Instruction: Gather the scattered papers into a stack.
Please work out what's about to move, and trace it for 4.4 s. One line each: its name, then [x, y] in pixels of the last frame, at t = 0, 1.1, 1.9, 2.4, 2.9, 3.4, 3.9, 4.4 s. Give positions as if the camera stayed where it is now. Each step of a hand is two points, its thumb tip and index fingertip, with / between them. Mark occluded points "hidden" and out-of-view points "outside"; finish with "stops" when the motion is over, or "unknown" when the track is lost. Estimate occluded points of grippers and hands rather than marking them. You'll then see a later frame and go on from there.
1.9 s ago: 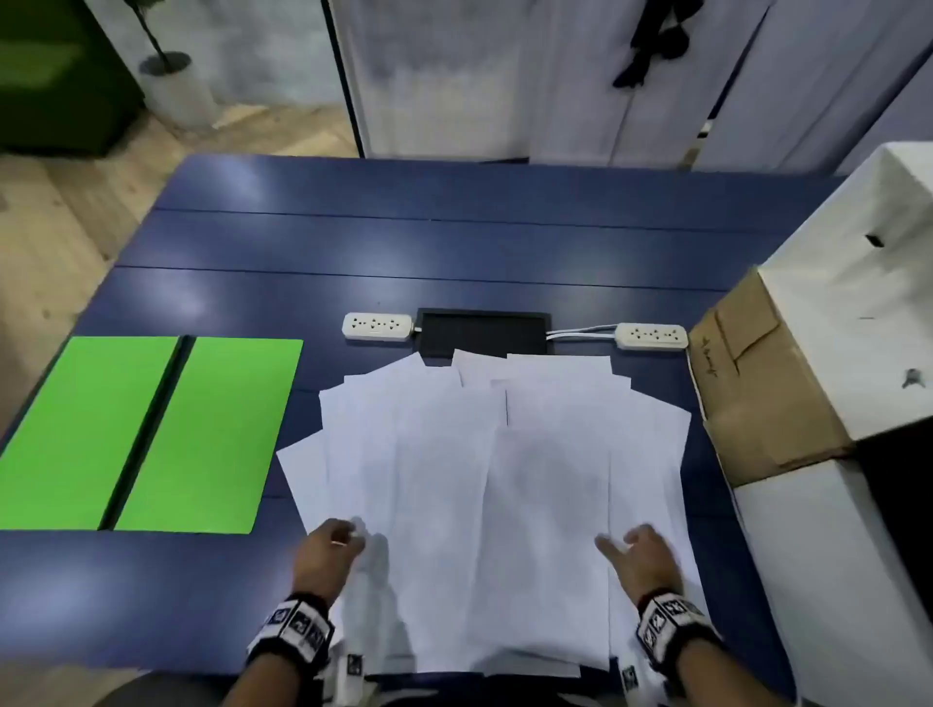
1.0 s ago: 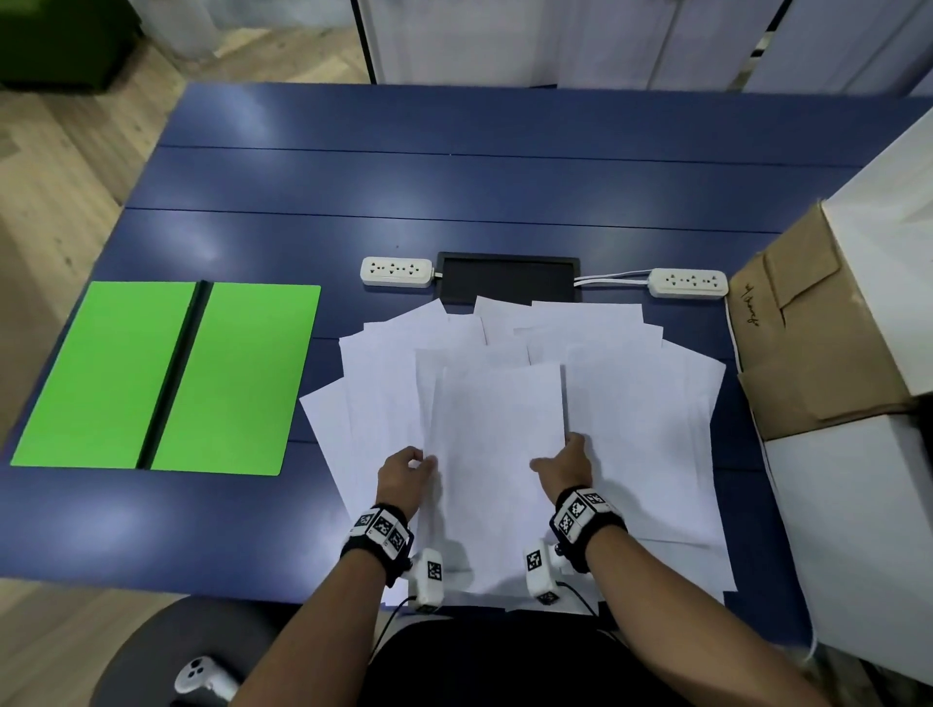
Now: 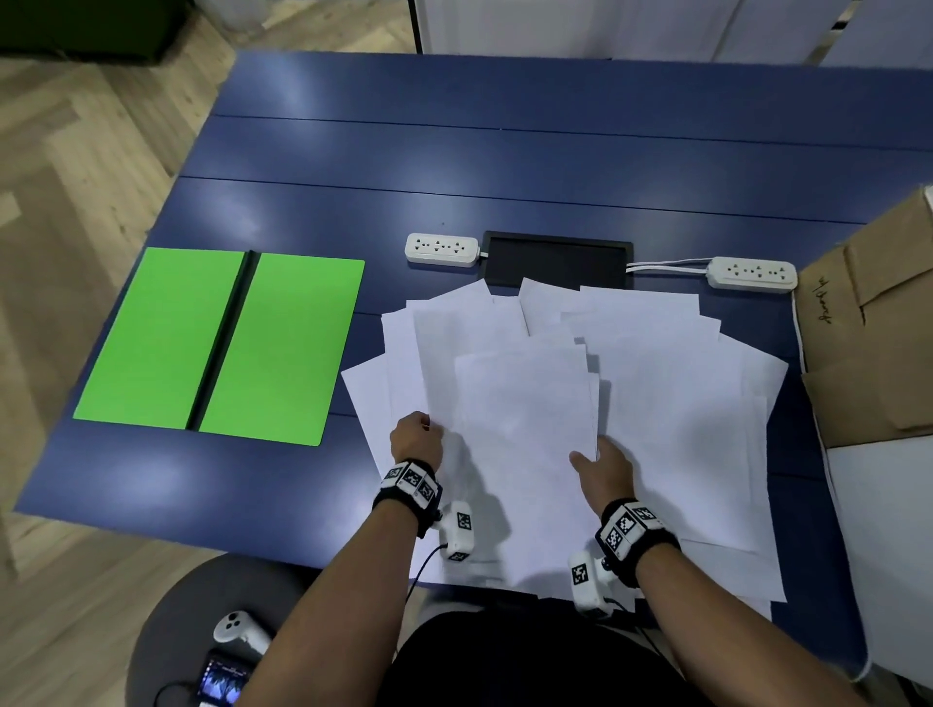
white paper sheets: [528, 443] [507, 440] [475, 439] [478, 440] [478, 441] [450, 446] [499, 441] [529, 442]
left hand: [434, 431]/[438, 434] [408, 439]/[405, 443] [429, 454]/[429, 465] [412, 463]/[407, 465] [376, 447]/[375, 465] [398, 449]/[391, 446] [394, 470]/[387, 461] [394, 469]/[382, 456]
right hand: [577, 454]/[577, 445] [549, 443]/[550, 422] [520, 452]/[533, 436] [519, 451]/[521, 440] [523, 440]/[526, 425] [494, 446]/[485, 416] [603, 443]/[615, 436] [682, 483]/[762, 472]

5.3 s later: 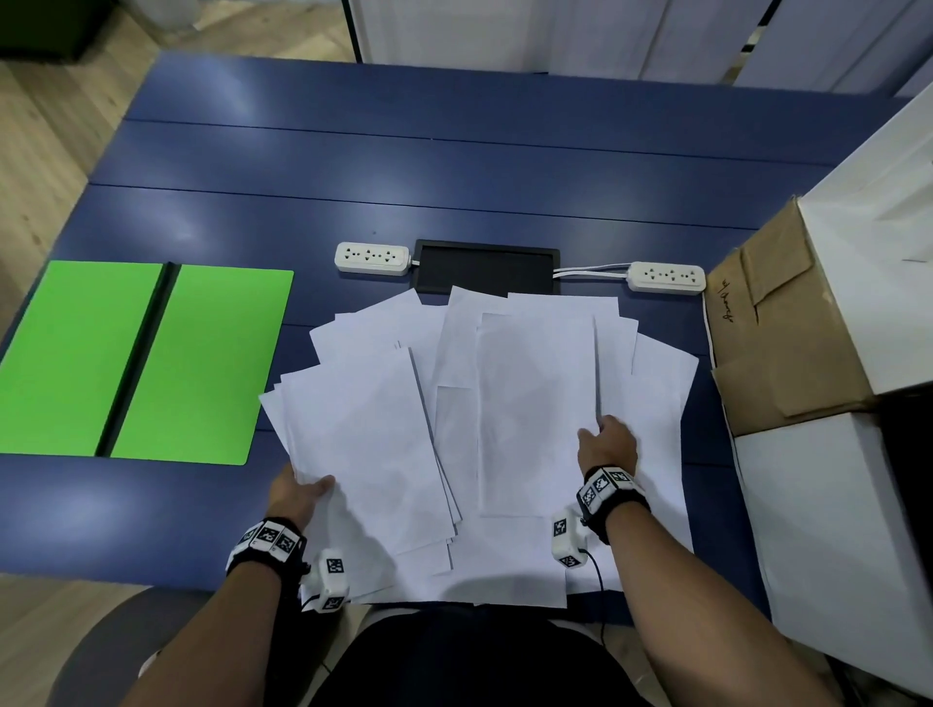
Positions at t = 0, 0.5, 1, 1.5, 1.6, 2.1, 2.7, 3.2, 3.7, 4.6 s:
white paper sheets: [466, 446] [468, 450] [465, 451] [468, 452] [467, 451] [467, 447] [468, 445] [466, 451] [457, 443] [433, 451]
right hand: [585, 435]/[595, 431] [546, 491]/[567, 481] [609, 493]/[621, 487] [628, 491]/[642, 482] [630, 487]/[648, 475] [605, 428]/[618, 430] [604, 444]/[608, 434] [565, 481]/[581, 464] [578, 433]/[581, 407] [489, 425]/[509, 410]

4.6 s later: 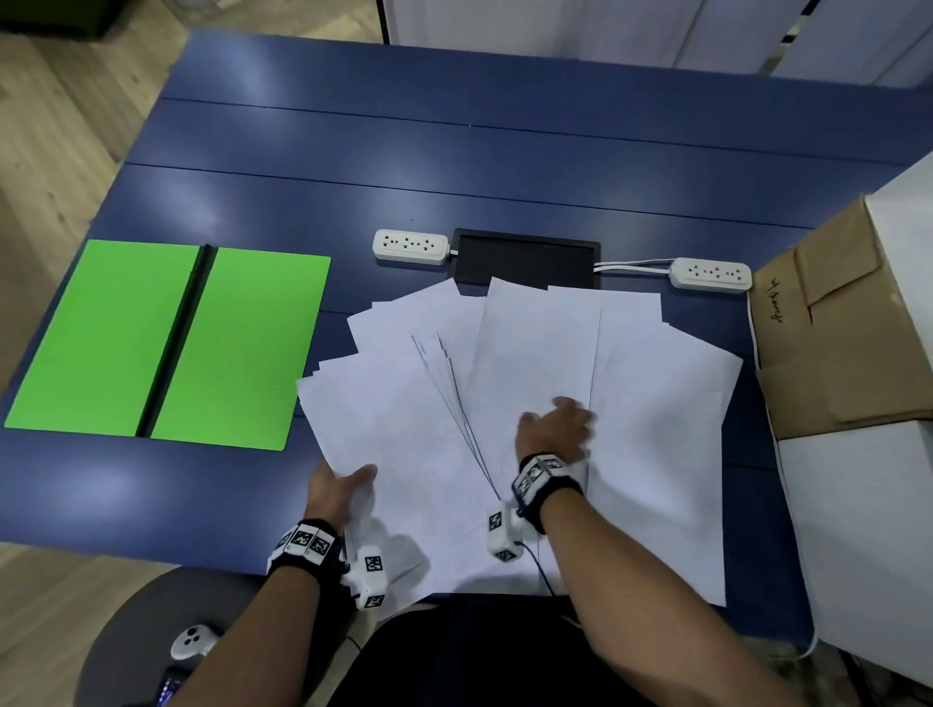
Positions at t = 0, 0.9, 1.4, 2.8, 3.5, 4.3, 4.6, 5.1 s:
white paper sheets: [474, 443] [502, 441] [510, 444] [505, 444] [507, 440] [500, 437] [505, 442] [495, 445]
right hand: [530, 420]/[550, 405] [697, 525]/[721, 531] [715, 522]/[728, 510] [694, 466]/[724, 470] [697, 439]/[711, 432] [662, 417]/[678, 403] [710, 452]/[730, 450] [667, 475]/[684, 473]

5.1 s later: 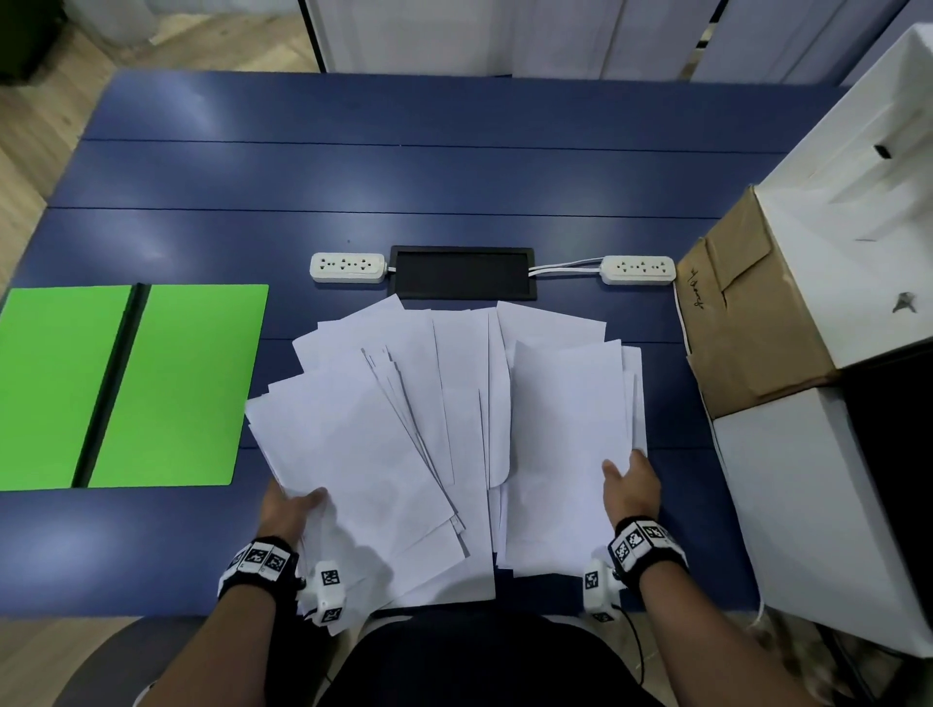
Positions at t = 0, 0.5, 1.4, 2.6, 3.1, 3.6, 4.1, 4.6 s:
white paper sheets: [443, 455] [443, 454] [398, 456] [405, 460] [408, 458] stops
left hand: [322, 495]/[303, 474] [320, 493]/[304, 470] [267, 461]/[306, 480] [319, 496]/[307, 478] stops
right hand: [609, 464]/[626, 461] [628, 461]/[640, 450] [436, 444]/[430, 416] [490, 429]/[503, 444] [484, 438]/[513, 415] [494, 441]/[510, 419] [533, 442]/[554, 435] [616, 444]/[635, 441]

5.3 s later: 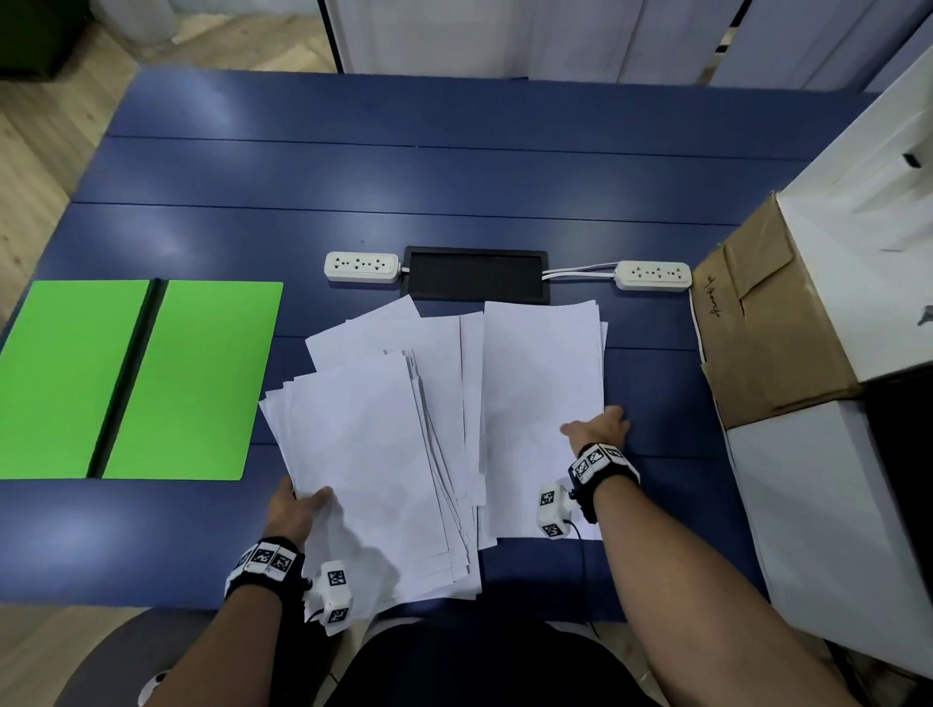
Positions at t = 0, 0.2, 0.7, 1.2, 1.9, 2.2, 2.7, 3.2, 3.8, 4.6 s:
white paper sheets: [426, 455] [425, 452] [412, 454] [385, 460] [380, 457] [377, 458] [415, 444] [445, 416] [388, 458] [403, 466]
left hand: [326, 496]/[314, 476] [326, 496]/[313, 479] [327, 495]/[317, 475] [294, 454]/[304, 471] [332, 496]/[315, 474] [329, 497]/[317, 474] [341, 495]/[328, 475] [341, 495]/[329, 474] [319, 446]/[331, 470] [365, 464]/[363, 465]
right hand: [564, 433]/[601, 416] [573, 434]/[599, 422] [632, 398]/[647, 386] [434, 453]/[436, 429] [456, 410]/[468, 406] [455, 408]/[460, 397] [529, 383]/[540, 380] [571, 330]/[575, 316] [448, 428]/[452, 410] [453, 448]/[476, 450]

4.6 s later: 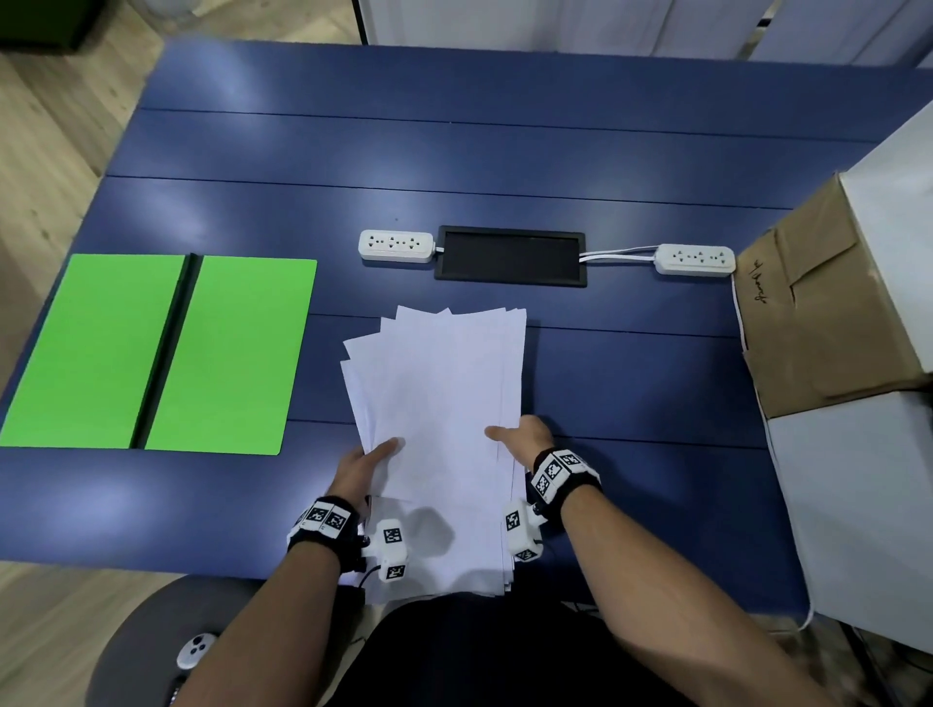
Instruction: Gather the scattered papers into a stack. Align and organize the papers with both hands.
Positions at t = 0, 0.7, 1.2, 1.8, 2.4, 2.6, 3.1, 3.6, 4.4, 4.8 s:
white paper sheets: [440, 446] [444, 443] [435, 443] [455, 431] [526, 302] [528, 309] [528, 316] [522, 319] [518, 324] [513, 325]
left hand: [404, 442]/[399, 444] [416, 446]/[406, 456] [417, 454]/[412, 454] [422, 431]/[417, 433] [466, 356]/[470, 346] [475, 358]/[461, 327] [479, 361]/[465, 326] [476, 357]/[466, 320] [471, 358]/[457, 326] [477, 355]/[466, 315]
right hand: [490, 430]/[511, 432] [491, 423]/[516, 425] [485, 441]/[495, 434] [502, 430]/[509, 424] [578, 355]/[581, 342] [573, 362]/[582, 350] [576, 360]/[584, 338] [576, 351]/[587, 329] [576, 341]/[590, 322] [571, 332]/[586, 310]

